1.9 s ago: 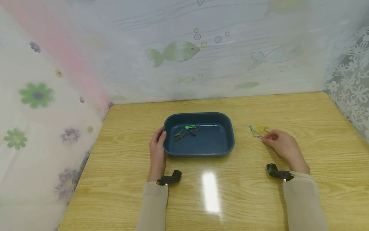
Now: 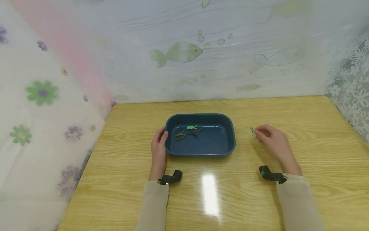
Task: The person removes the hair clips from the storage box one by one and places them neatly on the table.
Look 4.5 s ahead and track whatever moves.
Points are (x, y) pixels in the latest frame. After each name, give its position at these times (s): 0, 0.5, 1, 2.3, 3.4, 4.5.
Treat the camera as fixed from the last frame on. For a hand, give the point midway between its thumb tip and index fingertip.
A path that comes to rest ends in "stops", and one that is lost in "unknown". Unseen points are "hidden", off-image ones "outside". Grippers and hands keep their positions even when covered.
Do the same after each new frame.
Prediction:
right hand: (253, 130) (245, 131) (237, 132) (213, 125) (199, 129) (196, 134)

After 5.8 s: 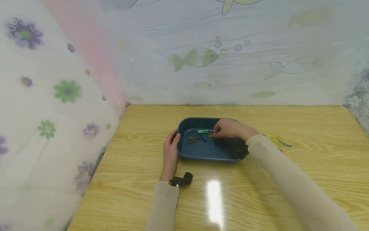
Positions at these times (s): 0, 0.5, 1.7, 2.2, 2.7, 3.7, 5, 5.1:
orange hair clip: (214, 135) (215, 134) (227, 131) (237, 128) (245, 131) (261, 136) (269, 142) (269, 142)
right hand: (214, 136) (216, 134) (227, 132) (237, 131) (244, 133) (259, 137) (269, 143) (268, 143)

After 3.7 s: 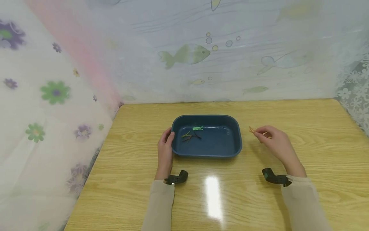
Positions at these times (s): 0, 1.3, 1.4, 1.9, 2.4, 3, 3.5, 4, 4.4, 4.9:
orange hair clip: (254, 132) (262, 138) (262, 138) (263, 139) (263, 140) (262, 140) stops
right hand: (252, 133) (262, 138) (262, 139) (262, 139) (262, 141) (262, 140) (261, 136) (250, 134) (244, 133) (240, 131)

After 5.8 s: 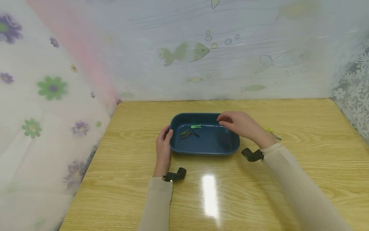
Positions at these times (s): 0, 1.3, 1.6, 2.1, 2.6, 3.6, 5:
dark red hair clip: (195, 134) (195, 134) (195, 134) (194, 134) (199, 134) (207, 130) (221, 127)
right hand: (217, 123) (195, 131) (194, 133) (196, 134) (200, 134) (208, 131) (222, 128)

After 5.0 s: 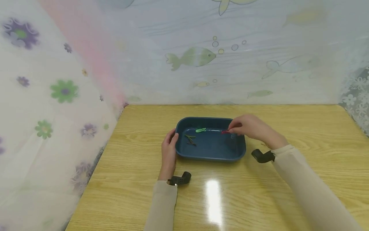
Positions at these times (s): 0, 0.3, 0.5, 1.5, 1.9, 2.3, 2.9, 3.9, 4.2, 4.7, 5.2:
dark red hair clip: (227, 132) (230, 130) (233, 130) (254, 136) (260, 138) (265, 138) (271, 139) (277, 144) stops
right hand: (228, 132) (232, 131) (235, 130) (255, 137) (261, 138) (267, 138) (273, 140) (278, 144) stops

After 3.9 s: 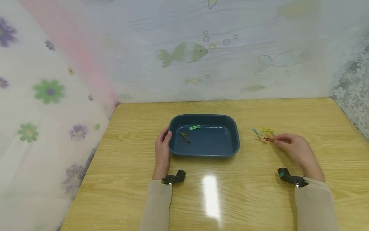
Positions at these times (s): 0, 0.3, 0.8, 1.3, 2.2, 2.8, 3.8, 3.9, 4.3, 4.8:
right hand: (272, 139) (272, 140) (272, 140) (272, 138) (269, 134) (252, 133) (235, 132) (232, 133) (223, 133) (210, 127)

